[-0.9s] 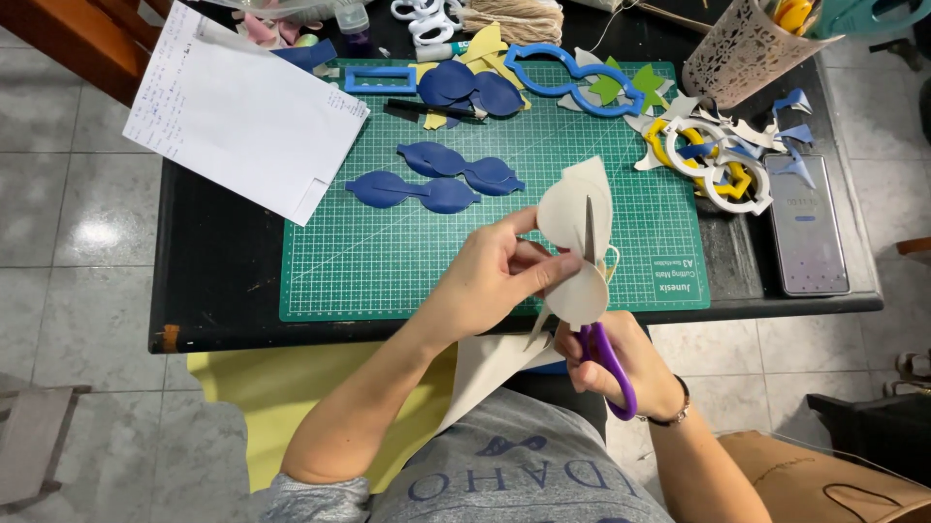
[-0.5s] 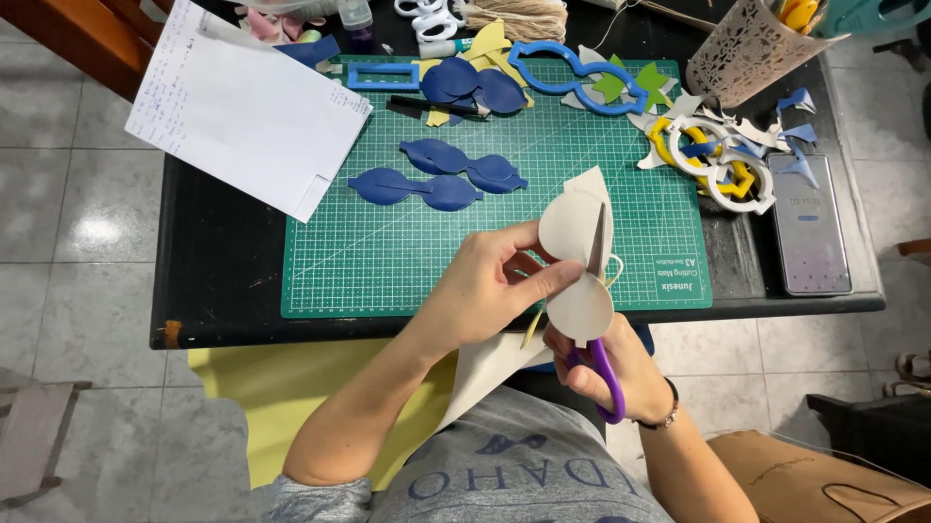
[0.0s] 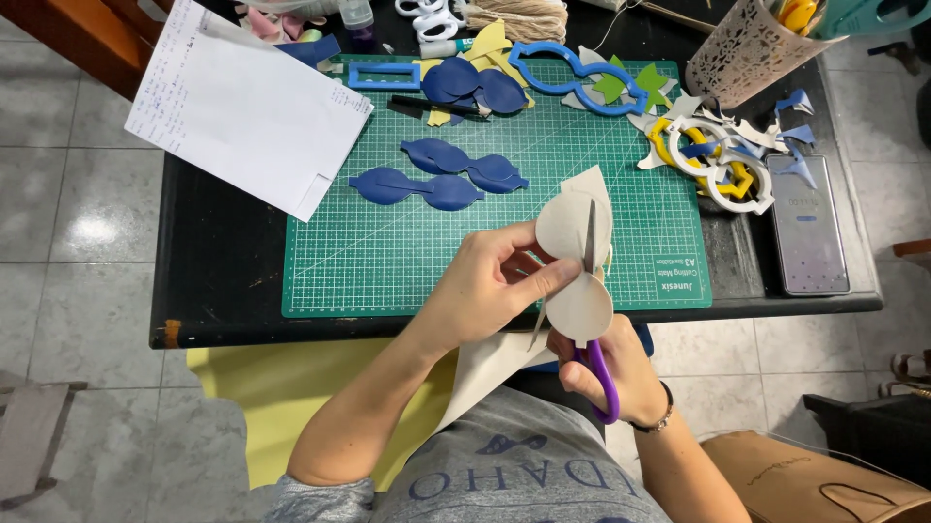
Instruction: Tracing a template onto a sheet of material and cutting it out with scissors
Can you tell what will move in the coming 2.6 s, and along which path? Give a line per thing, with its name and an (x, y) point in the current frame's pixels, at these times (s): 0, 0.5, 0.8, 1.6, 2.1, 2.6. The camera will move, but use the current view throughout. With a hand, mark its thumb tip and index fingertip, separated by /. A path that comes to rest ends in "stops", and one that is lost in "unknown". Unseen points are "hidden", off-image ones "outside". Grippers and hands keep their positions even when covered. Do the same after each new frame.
purple-handled scissors: (591, 320) (593, 317) (591, 307) (591, 304) (591, 297) (592, 306)
cream sheet with two-lobed cutout: (575, 253) (583, 246) (592, 257) (601, 257) (595, 259) (583, 253)
left hand: (580, 268)/(577, 253) (583, 239)/(576, 232) (583, 253)/(587, 246) (584, 256)/(587, 257) (579, 258)/(585, 264) (568, 250)/(579, 239)
right hand: (556, 367)/(567, 361) (560, 366)/(564, 355) (575, 365)/(548, 348) (595, 361)/(543, 353) (582, 358)/(542, 344) (580, 353)/(566, 348)

